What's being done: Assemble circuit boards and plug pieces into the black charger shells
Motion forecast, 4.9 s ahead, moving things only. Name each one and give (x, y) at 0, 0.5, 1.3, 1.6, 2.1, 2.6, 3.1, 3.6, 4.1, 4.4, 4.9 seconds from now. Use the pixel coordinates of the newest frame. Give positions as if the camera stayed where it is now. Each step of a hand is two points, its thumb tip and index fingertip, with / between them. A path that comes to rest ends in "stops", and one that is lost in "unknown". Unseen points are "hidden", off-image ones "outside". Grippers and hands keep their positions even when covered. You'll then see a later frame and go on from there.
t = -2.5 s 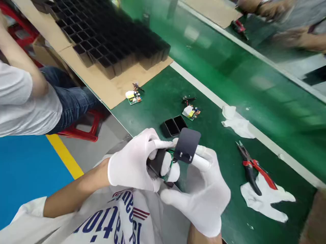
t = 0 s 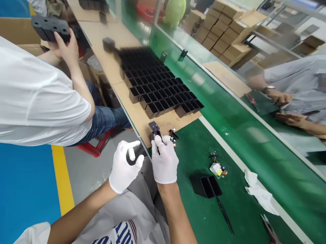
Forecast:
black charger shell: (156, 139) (151, 139) (151, 143) (150, 143) (150, 142) (151, 142) (151, 142) (148, 137) stops
left hand: (140, 153)/(141, 142) (162, 147)/(150, 140) (151, 139)/(147, 141) (154, 141)/(149, 139) (149, 141)/(149, 139) (153, 140)/(150, 140) (153, 139)/(151, 139) (152, 134)/(150, 135) (154, 134)/(150, 134) stops
right hand: (155, 141)/(153, 135) (146, 128)/(152, 129) (149, 139)/(149, 134) (158, 147)/(153, 143) (150, 147)/(150, 143) (155, 142)/(154, 139) (153, 142)/(152, 140) (150, 138)/(149, 133) (153, 137)/(150, 133) (150, 138)/(148, 133) (147, 139)/(146, 132)

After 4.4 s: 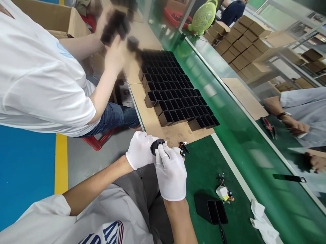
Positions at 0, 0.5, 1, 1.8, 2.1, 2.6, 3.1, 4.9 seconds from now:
black charger shell: (157, 147) (157, 148) (156, 148) (162, 152) (164, 157) (165, 159) (165, 159) (171, 158)
left hand: (162, 145)/(158, 144) (161, 145)/(159, 143) (158, 146)/(157, 142) (167, 151)/(166, 145) (166, 154)/(167, 150) (166, 155)/(169, 152) (163, 154)/(168, 152) (173, 169)/(169, 147)
right hand: (159, 150)/(157, 145) (155, 151)/(157, 144) (158, 150)/(157, 144) (162, 151)/(166, 144) (165, 150)/(165, 146) (170, 153)/(165, 150) (168, 150)/(164, 151) (174, 164)/(174, 152)

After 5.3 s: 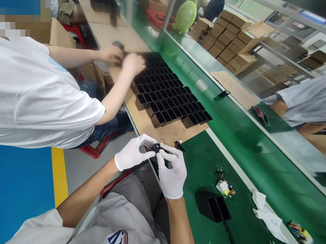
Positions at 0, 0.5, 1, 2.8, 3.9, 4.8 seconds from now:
black charger shell: (157, 148) (153, 148) (154, 149) (263, 215) (288, 180) (321, 190)
circuit board with black plug piece: (224, 187) (224, 187) (224, 187) (224, 187) (224, 187) (279, 218)
left hand: (156, 152)/(156, 144) (150, 149)/(155, 145) (153, 148)/(156, 145) (223, 203)/(213, 171) (244, 169)/(245, 170) (162, 131)/(158, 124)
right hand: (159, 152)/(158, 152) (155, 153)/(153, 144) (155, 152)/(153, 144) (219, 192)/(204, 162) (271, 164)/(272, 162) (283, 212)/(267, 205)

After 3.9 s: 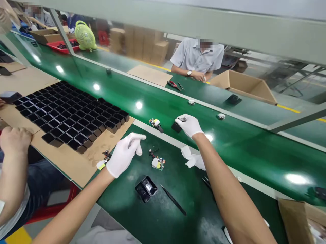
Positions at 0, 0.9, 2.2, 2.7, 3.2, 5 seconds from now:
black charger shell: (177, 126) (140, 135) stops
black charger shell: hidden (74, 145) outside outside outside (70, 173)
circuit board with black plug piece: (157, 162) (170, 158) outside outside outside (74, 154)
left hand: (138, 140)/(144, 139) (81, 149)/(75, 144) outside/(163, 223) outside/(168, 218) outside/(166, 221) (71, 181)/(52, 167)
right hand: (175, 118)/(177, 116) (167, 154)/(167, 153) outside/(188, 243) unknown

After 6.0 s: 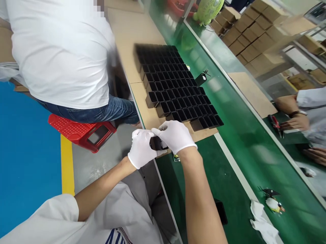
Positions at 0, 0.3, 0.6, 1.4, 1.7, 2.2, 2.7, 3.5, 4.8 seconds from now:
black charger shell: (156, 143) (158, 143) (159, 143) (159, 143) (159, 144) (159, 143) (158, 147) (197, 172) outside
circuit board with black plug piece: (163, 136) (164, 137) (165, 139) (166, 139) (164, 140) (164, 139) (163, 143) hidden outside
left hand: (166, 148)/(157, 138) (163, 145)/(158, 138) (164, 144)/(159, 136) (165, 147)/(160, 136) (164, 145)/(162, 139) (159, 145)/(160, 137) (160, 147)/(160, 141) (199, 180)/(192, 158) outside
right hand: (154, 129)/(159, 132) (164, 142)/(156, 138) (166, 141)/(167, 139) (168, 149)/(165, 142) (167, 149)/(161, 142) (161, 147)/(160, 141) (161, 148)/(159, 146) (208, 176)/(193, 163) outside

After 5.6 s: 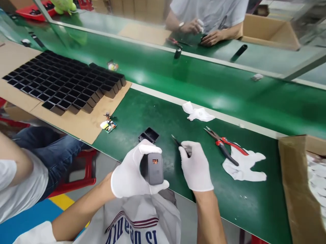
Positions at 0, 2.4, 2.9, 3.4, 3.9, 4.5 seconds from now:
black charger shell: (155, 168) (168, 170) (158, 164) (147, 162) (141, 157) (144, 160)
circuit board with black plug piece: hidden (182, 171) (173, 164) (163, 158) (157, 153) (160, 155)
black tweezers: (178, 143) (195, 157) stops
red and black pliers: (222, 142) hidden (202, 170) (201, 167) (197, 184) (179, 182)
left hand: (166, 180)/(159, 157) (167, 174)/(171, 159) (163, 175)/(160, 152) (153, 172)/(148, 151) (150, 173)/(142, 146) (149, 174)/(149, 148)

